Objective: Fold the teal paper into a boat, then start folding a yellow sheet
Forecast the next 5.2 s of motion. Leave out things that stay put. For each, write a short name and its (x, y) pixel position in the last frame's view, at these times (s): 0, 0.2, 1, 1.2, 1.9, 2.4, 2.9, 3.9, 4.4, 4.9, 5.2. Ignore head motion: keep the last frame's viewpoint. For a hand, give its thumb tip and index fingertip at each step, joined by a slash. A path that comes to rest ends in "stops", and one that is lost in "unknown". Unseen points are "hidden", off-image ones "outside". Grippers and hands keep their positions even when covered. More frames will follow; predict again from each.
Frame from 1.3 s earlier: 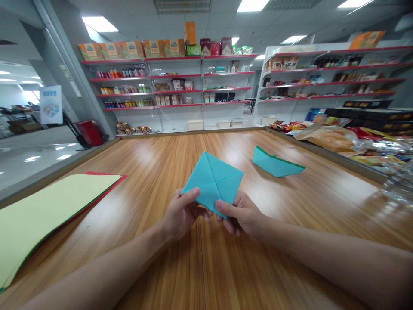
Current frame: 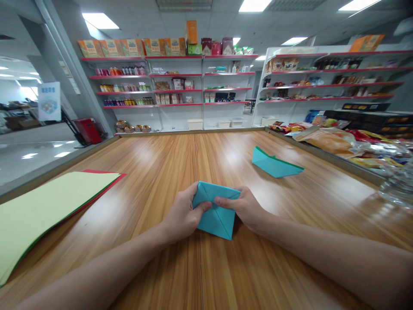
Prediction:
teal folded paper: (216, 210) (215, 210) (207, 206) (208, 210) (206, 199) (212, 212) (214, 214) (217, 223) (226, 248) (227, 261) (213, 227)
left hand: (213, 202)/(210, 200) (211, 200)/(208, 198) (205, 202)/(204, 201) (207, 204)/(205, 205) (206, 197)/(207, 195) (210, 206)/(209, 210) (209, 208)/(211, 210) (212, 213)/(212, 220) (210, 209)/(213, 219) (208, 218)/(197, 231) (198, 202)/(190, 210)
right hand: (216, 199)/(214, 201) (219, 190)/(224, 206) (218, 190)/(229, 209) (216, 195)/(226, 213) (212, 199)/(214, 177) (223, 195)/(209, 183) (224, 194)/(210, 189) (214, 196)/(224, 201) (218, 211)/(221, 218) (220, 226)/(228, 230) (227, 206)/(232, 214)

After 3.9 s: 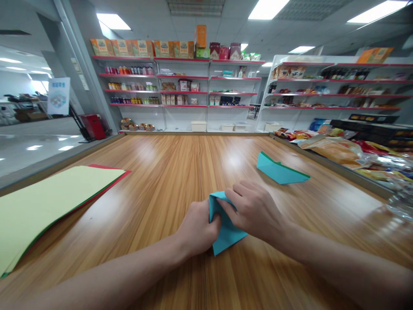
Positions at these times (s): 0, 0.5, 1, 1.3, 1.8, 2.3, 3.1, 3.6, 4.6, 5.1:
teal folded paper: (225, 226) (233, 251) (234, 264) (219, 229) (215, 211) (214, 212) (215, 225) (212, 208) (205, 198) (198, 223)
left hand: (219, 215)/(219, 222) (219, 211)/(221, 222) (216, 220)/(205, 232) (206, 204)/(198, 211) (193, 197)/(190, 206) (193, 205)/(188, 211) (193, 206)/(186, 214) (193, 199)/(185, 205) (204, 189)/(209, 183) (204, 208)/(213, 201)
right hand: (222, 199)/(231, 204) (225, 214)/(228, 221) (227, 229)/(235, 233) (233, 210)/(239, 217) (233, 202)/(240, 211) (226, 200)/(240, 206) (243, 221)/(244, 224) (226, 198)/(237, 204) (229, 208)/(215, 188) (223, 226)/(205, 221)

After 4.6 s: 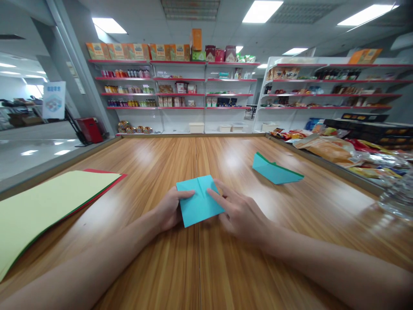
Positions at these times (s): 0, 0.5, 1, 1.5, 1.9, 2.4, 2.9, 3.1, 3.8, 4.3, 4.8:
teal folded paper: (199, 201) (191, 226) (191, 220) (202, 218) (208, 203) (206, 199) (204, 201) (207, 199) (203, 190) (203, 194) (210, 192)
left hand: (198, 192)/(203, 185) (197, 211)/(206, 204) (197, 194)/(207, 202) (199, 214)/(211, 199) (210, 221)/(213, 197) (200, 194)/(203, 203) (200, 192)/(201, 206) (207, 217)/(214, 209) (208, 206)/(210, 203) (209, 212)/(211, 203) (205, 201)/(204, 204)
right hand: (223, 210)/(208, 191) (215, 229)/(198, 224) (214, 225)/(194, 220) (217, 213)/(205, 214) (218, 202)/(211, 197) (216, 200)/(214, 192) (216, 205)/(215, 204) (217, 208)/(216, 208) (222, 195)/(218, 199) (218, 206)/(212, 207) (218, 201)/(211, 208)

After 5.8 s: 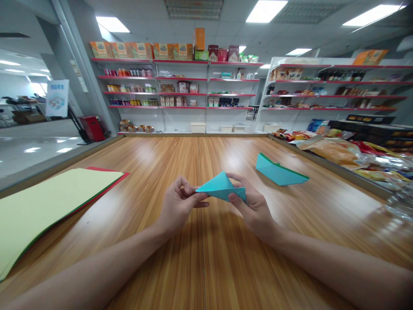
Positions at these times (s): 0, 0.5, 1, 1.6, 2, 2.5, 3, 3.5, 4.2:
teal folded paper: (221, 188) (223, 188) (228, 182) (226, 186) (221, 190) stops
left hand: (208, 193)/(192, 192) (210, 196)/(195, 202) (210, 197)/(202, 188) (207, 192)/(194, 198) (213, 198)/(213, 186) (212, 200)/(214, 186) (211, 196)/(216, 189) (210, 197)/(220, 201) (213, 202)/(213, 181)

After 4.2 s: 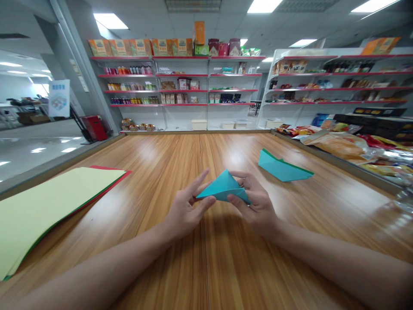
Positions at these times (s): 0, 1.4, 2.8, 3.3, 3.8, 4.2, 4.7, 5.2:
teal folded paper: (225, 188) (213, 201) (211, 206) (214, 204) (213, 204) (215, 203) (218, 206) (217, 199)
left hand: (216, 199)/(215, 178) (216, 192)/(215, 210) (221, 202)/(217, 211) (221, 202)/(216, 211) (221, 200)/(215, 209) (219, 198)/(223, 202) (223, 198)/(222, 209) (216, 191)/(222, 194)
right hand: (229, 198)/(226, 203) (234, 193)/(225, 183) (234, 198)/(236, 217) (229, 203)/(233, 216) (230, 201)/(230, 215) (230, 191)/(228, 206) (229, 197)/(228, 213) (227, 199)/(227, 206)

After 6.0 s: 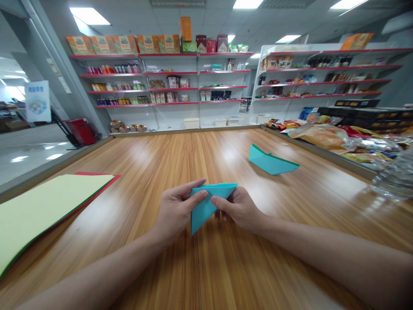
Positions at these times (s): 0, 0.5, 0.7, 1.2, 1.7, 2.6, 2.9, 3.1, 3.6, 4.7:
teal folded paper: (207, 202) (207, 205) (207, 205) (205, 207) (203, 207) (211, 222) (213, 231) (212, 225) (215, 229) (217, 225)
left hand: (207, 192)/(206, 183) (207, 192)/(205, 200) (207, 192)/(206, 200) (205, 190)/(206, 197) (202, 192)/(202, 201) (212, 210)/(205, 220) (214, 214)/(204, 227) (211, 208)/(202, 223) (213, 214)/(204, 229) (213, 214)/(202, 230)
right hand: (211, 199)/(214, 209) (215, 191)/(219, 207) (219, 185)/(221, 206) (226, 180)/(225, 206) (227, 179)/(223, 203) (220, 191)/(224, 208) (224, 182)/(230, 213) (224, 183)/(227, 213) (217, 196)/(230, 218) (218, 198)/(229, 220)

